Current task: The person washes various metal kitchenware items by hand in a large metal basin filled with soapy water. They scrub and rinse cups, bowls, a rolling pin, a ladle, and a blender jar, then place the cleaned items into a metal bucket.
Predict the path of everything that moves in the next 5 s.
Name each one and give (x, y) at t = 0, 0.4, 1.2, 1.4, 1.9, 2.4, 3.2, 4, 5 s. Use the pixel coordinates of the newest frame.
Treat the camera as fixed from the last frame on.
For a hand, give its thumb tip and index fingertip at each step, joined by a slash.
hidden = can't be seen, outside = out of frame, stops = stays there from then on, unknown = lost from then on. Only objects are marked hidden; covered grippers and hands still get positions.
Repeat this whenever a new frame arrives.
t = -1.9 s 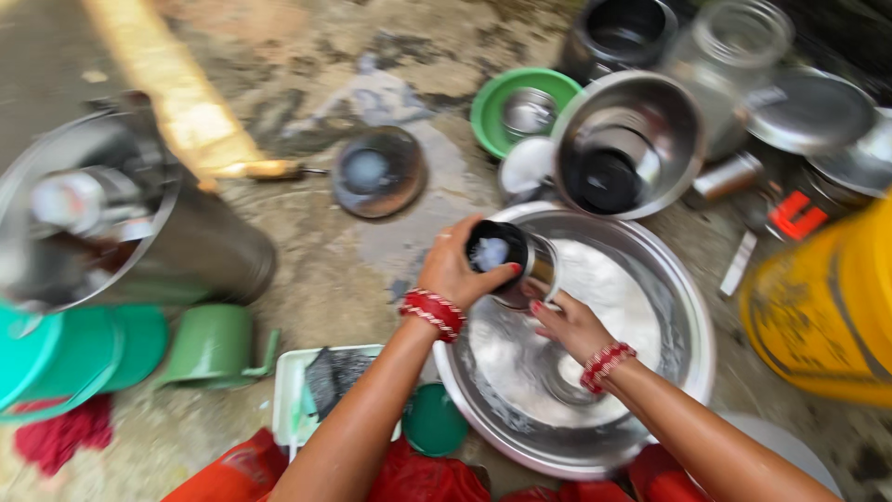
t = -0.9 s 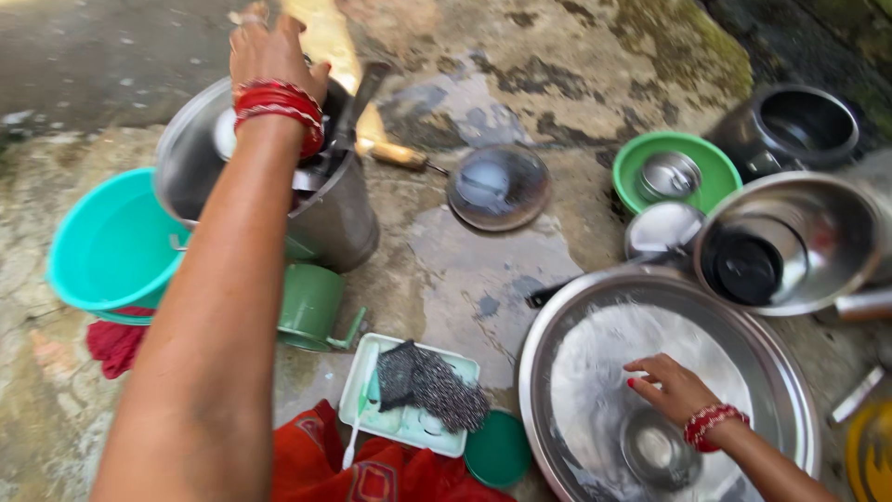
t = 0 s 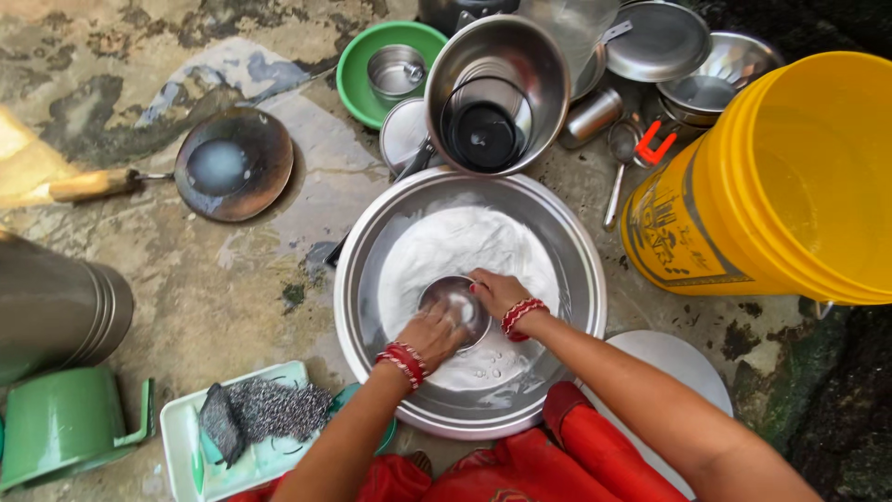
small steel bowl: (454, 310) (498, 282) (468, 263) (462, 240) (455, 242) (448, 233) outside hidden hidden
black round lid with gasket ring: (484, 132) (484, 132) (484, 132) (484, 132) (484, 132) (484, 132) (484, 132) (496, 137) (439, 292)
left hand: (455, 336)/(463, 325) (495, 272)/(504, 267) (427, 240)/(434, 228) (460, 244)/(436, 221) (415, 226)/(453, 225) (414, 229)/(437, 226) outside (354, 210)/(352, 190) (416, 299)/(407, 266)
right hand: (478, 286)/(474, 281) (536, 227)/(511, 232) (502, 239)/(476, 238) (474, 256)/(455, 246) (447, 290)/(438, 272) (444, 293)/(429, 274) (434, 311)/(413, 287) (510, 161)/(531, 128) (482, 258)/(471, 265)

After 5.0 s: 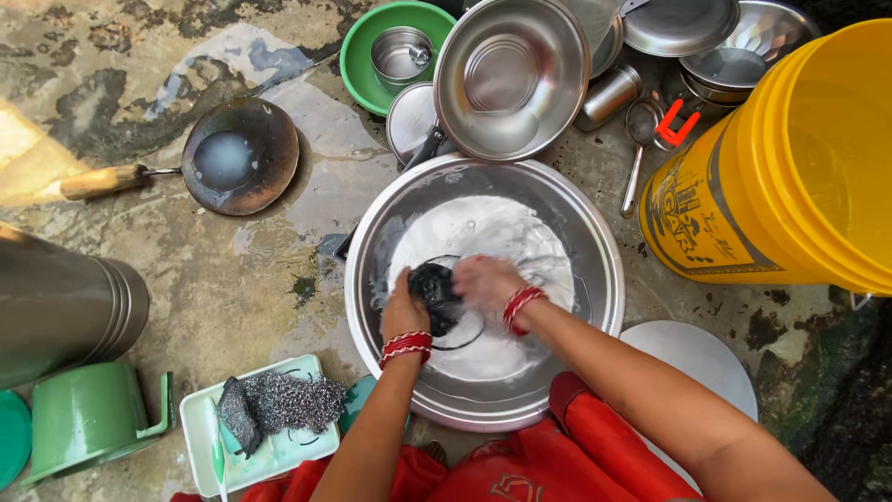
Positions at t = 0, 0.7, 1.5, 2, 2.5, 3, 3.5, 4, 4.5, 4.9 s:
black round lid with gasket ring: (436, 296) (444, 282) (433, 292) (413, 289) (138, 330) outside outside outside outside hidden
left hand: (414, 303)/(404, 269) (430, 276)/(423, 278) (422, 291)/(419, 279) (403, 293)/(411, 256) (189, 260)/(185, 207) outside outside outside outside (371, 190)/(369, 162)
right hand: (480, 259)/(470, 265) (443, 309)/(435, 278) (472, 265)/(460, 274) (453, 285)/(434, 246) (320, 292)/(280, 218) outside (114, 352)/(83, 310) (156, 346)/(138, 313) (345, 276)/(333, 251) (546, 128)/(563, 86)

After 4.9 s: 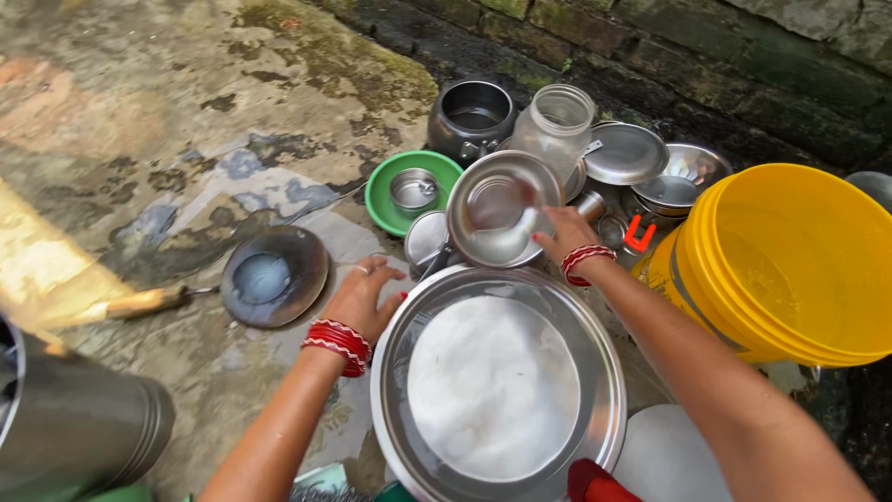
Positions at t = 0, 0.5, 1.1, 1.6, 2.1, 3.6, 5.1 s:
large steel bowl: (505, 208) (480, 202) (313, 272) (317, 292) stops
steel tumbler: (587, 209) (587, 209) (569, 213) (565, 228) (537, 458) stops
green plastic bowl with small steel container: (413, 192) (413, 192) (413, 192) (413, 192) (404, 195) (429, 435) (429, 435)
pink-handled knife: hidden hidden (510, 228) (510, 228) (510, 228) (533, 237) hidden
left hand: (402, 295)/(400, 273) (470, 288)/(458, 270) (295, 316)/(295, 321) (381, 225)/(369, 210) (381, 216)/(373, 218) (497, 302)/(491, 284) (474, 324)/(472, 312)
right hand: (534, 241)/(544, 210) (541, 191)/(544, 183) (565, 199)/(583, 181) (568, 209)/(578, 212) (543, 231)/(549, 217) (539, 250)/(541, 239) (492, 315)/(483, 300)

